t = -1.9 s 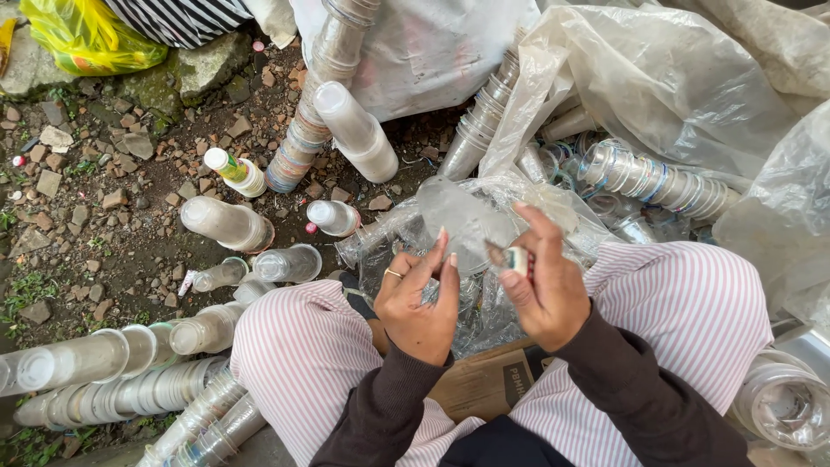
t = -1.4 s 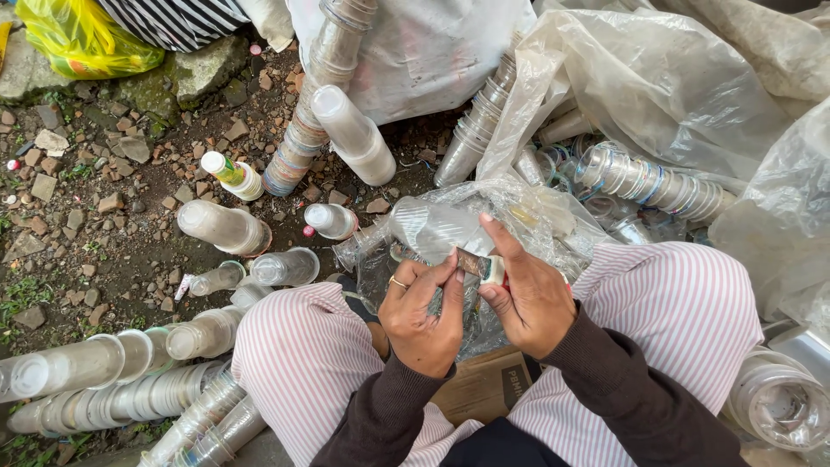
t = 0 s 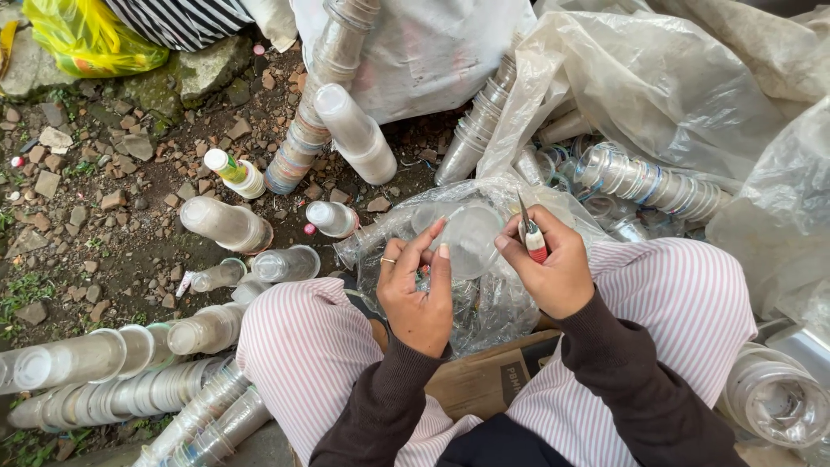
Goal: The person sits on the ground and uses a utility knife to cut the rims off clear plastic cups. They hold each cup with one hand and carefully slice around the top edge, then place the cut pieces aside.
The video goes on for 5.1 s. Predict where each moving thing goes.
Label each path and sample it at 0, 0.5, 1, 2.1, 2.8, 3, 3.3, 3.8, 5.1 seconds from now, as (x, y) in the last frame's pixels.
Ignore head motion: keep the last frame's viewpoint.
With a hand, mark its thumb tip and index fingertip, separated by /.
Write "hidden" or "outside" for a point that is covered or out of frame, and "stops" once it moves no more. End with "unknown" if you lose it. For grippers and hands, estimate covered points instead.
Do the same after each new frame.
clear plastic cup: (464, 240) (457, 224) (411, 205) (413, 221) (419, 225) (418, 224) (418, 224) (421, 224) (425, 228)
utility knife with red, white and blue handle: (533, 239) (535, 248) (494, 258) (479, 265) (487, 263) (479, 266) (479, 266) (484, 263) (482, 271)
left hand: (443, 246)/(441, 220) (489, 257)/(455, 236) (426, 241)/(421, 239) (432, 254)/(398, 225) (440, 255)/(404, 230) (439, 252)/(406, 228) (437, 253)/(406, 229) (440, 254)/(409, 227) (433, 263)/(380, 220)
right hand: (496, 240)/(505, 234) (497, 233)/(509, 239) (490, 264)/(486, 250) (478, 270)/(469, 252) (485, 263)/(477, 254) (479, 269)/(474, 259) (478, 266)/(477, 266) (483, 256)/(476, 255) (486, 267)/(482, 264)

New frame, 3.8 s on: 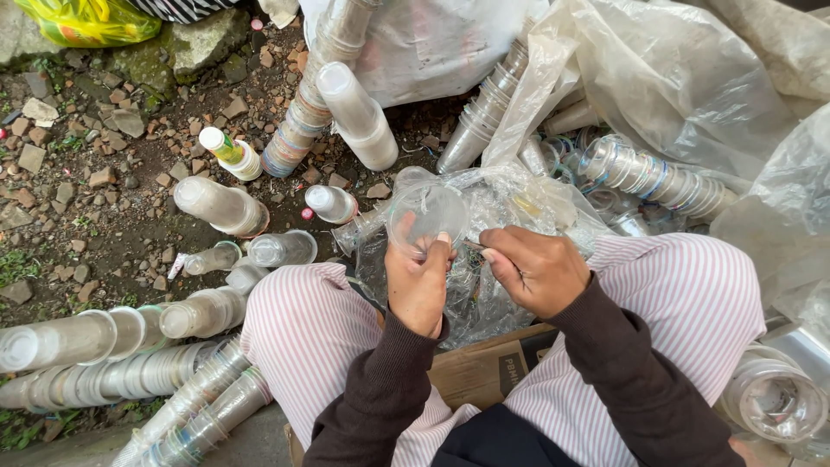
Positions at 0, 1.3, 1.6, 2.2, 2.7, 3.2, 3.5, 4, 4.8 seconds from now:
clear plastic cup: (425, 211) (431, 216) (441, 226) (428, 201) (441, 209) (433, 214) stops
utility knife with red, white and blue handle: (490, 253) (488, 261) (525, 227) (522, 259) (501, 225) (506, 219) (497, 229) (483, 253) (498, 227)
left hand: (445, 243)/(413, 215) (438, 252)/(384, 206) (436, 252)/(406, 180) (448, 233)/(463, 252) (459, 238)/(460, 275) (453, 245)/(459, 276) (460, 243)/(455, 280) (452, 242)/(453, 276) (459, 250)/(452, 284)
right hand: (490, 246)/(482, 245) (493, 257)/(487, 255) (524, 229)/(510, 227) (511, 230)/(512, 216) (500, 228)/(507, 238) (504, 223)/(514, 235) (498, 236)/(509, 246) (484, 254)/(491, 265) (499, 232)/(506, 243)

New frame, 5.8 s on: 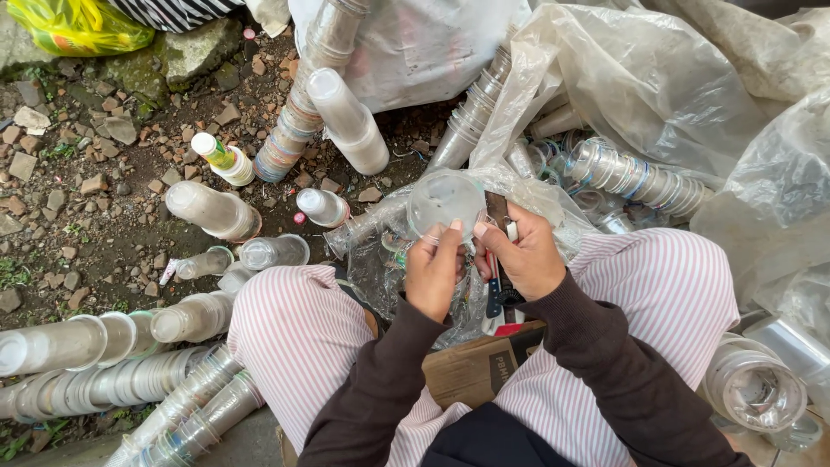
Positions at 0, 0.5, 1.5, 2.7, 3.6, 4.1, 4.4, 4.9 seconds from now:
clear plastic cup: (445, 208) (430, 187) (449, 193) (419, 221) (190, 466) (211, 377) outside outside
utility knife with red, white and blue handle: (501, 253) (474, 233) (524, 225) (475, 258) (547, 242) (550, 236) (584, 221) (535, 254)
left hand: (455, 226)/(463, 251) (433, 231)/(435, 254) (452, 242)/(450, 260) (433, 224)/(417, 200) (196, 460)/outside (211, 384)/(179, 381) outside outside
right hand: (480, 228)/(486, 239) (477, 235)/(478, 239) (492, 210)/(502, 211) (460, 245)/(465, 246) (522, 210)/(520, 196) (532, 199)/(523, 187) (581, 189)/(577, 197) (522, 201)/(509, 187)

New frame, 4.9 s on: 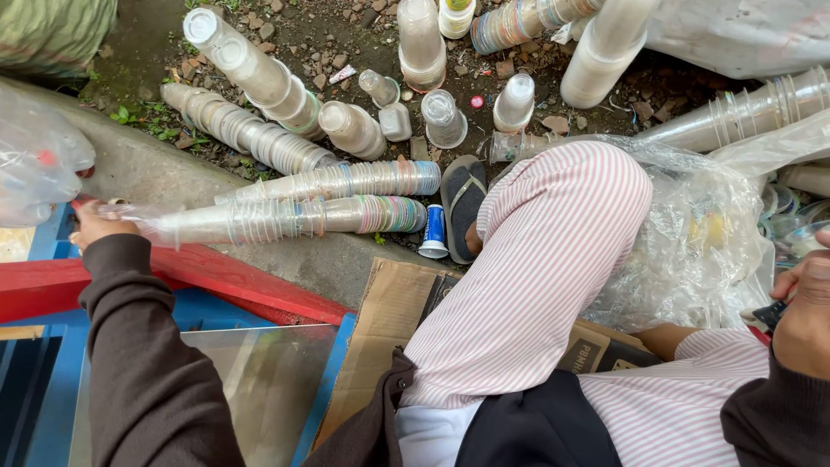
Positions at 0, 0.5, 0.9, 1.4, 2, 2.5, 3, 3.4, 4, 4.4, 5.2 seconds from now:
utility knife with red, white and blue handle: (773, 315) (791, 316) (823, 304) outside outside outside outside outside outside outside (760, 330)
clear plastic cup with blue lid remnant: hidden hidden hidden hidden hidden hidden hidden hidden outside outside (729, 263)
long stack of nested cups with colored rims: (285, 221) (295, 229) (311, 219) (304, 227) (360, 227) stops
left hand: (109, 218)/(100, 203) (217, 219)/(175, 237) (264, 208)/(202, 205) (226, 214)/(194, 227) (310, 157)/(301, 129) (768, 305)/(778, 276) (661, 346)/(670, 312) (666, 348)/(670, 314) (672, 346)/(679, 311) (705, 308)/(708, 252) (765, 284)/(770, 228)
right hand: (823, 256)/(811, 233) (827, 264)/(820, 245) (822, 269)/(817, 249) (827, 262)/outside outside outside outside outside outside outside (770, 333)/(747, 298)

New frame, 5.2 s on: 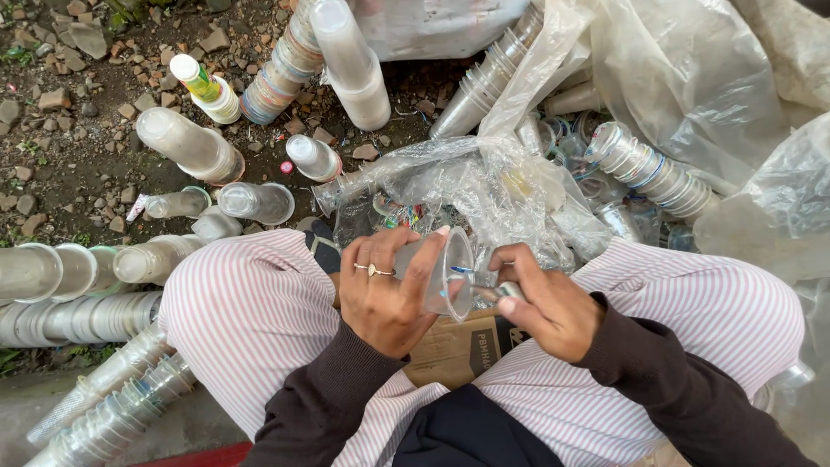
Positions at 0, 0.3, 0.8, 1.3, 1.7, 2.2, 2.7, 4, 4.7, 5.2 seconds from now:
utility knife with red, white and blue handle: (506, 294) (507, 289) (520, 250) (548, 280) (562, 251) (532, 270) (523, 250) (485, 267) (537, 261) (485, 261)
clear plastic cup with blue lid remnant: (432, 274) (440, 277) (438, 272) (439, 260) (439, 255) (437, 253) (459, 265) (379, 211) (378, 222) (391, 213)
left hand: (466, 275)/(442, 230) (459, 280)/(452, 239) (447, 269)/(440, 232) (448, 256)/(435, 220) (455, 253)/(427, 218) (453, 252)/(425, 217) (485, 290)/(454, 228) (400, 236)/(390, 224) (398, 256)/(385, 245) (419, 241)/(422, 242)
right hand: (506, 299)/(493, 268) (484, 304)/(485, 275) (502, 267)/(508, 235) (491, 284)/(461, 242) (515, 250)/(494, 216) (490, 270)/(472, 240) (483, 259)/(486, 247) (442, 265)/(454, 247) (466, 254)/(465, 240) (455, 265)/(464, 243)

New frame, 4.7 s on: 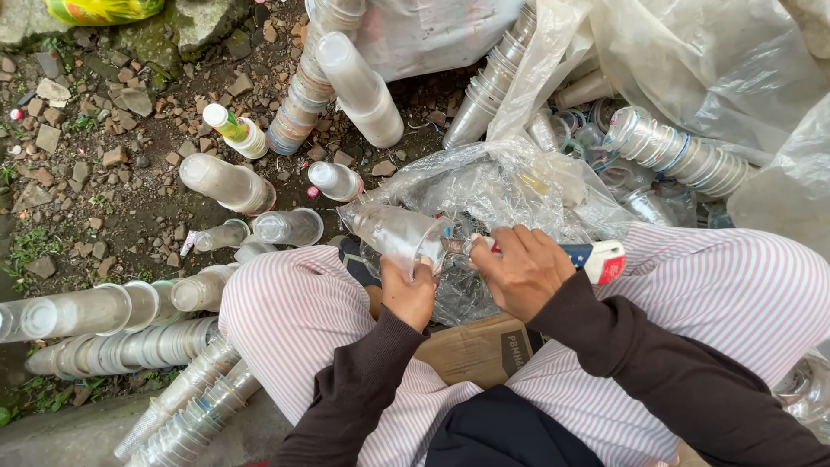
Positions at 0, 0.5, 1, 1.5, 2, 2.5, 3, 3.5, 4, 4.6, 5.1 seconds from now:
utility knife with red, white and blue handle: (551, 257) (500, 262) (532, 265) (547, 245) (495, 246) (514, 251) (548, 241) (504, 237) (510, 251) (498, 256) (548, 236)
clear plastic cup with blue lid remnant: (398, 235) (406, 225) (412, 234) (409, 223) (430, 205) (413, 189) (410, 201) (402, 196) (398, 193) (388, 200) (395, 204)
left hand: (420, 265)/(408, 256) (435, 249)/(438, 249) (446, 264)/(454, 293) (440, 258)/(442, 281) (426, 234)/(431, 245) (436, 224)/(442, 231) (428, 231)/(441, 254) (405, 232)/(420, 257) (422, 239)/(416, 262) (422, 233)/(409, 217) (415, 244)/(397, 215)
right hand: (479, 257)/(478, 244) (471, 269)/(478, 246) (478, 271)/(485, 258) (483, 252)/(480, 239) (465, 253)/(471, 233) (470, 244)/(473, 224) (473, 241)/(473, 220) (485, 243)/(487, 218) (460, 247)/(462, 232) (460, 248)/(462, 237) (472, 233)/(476, 211)

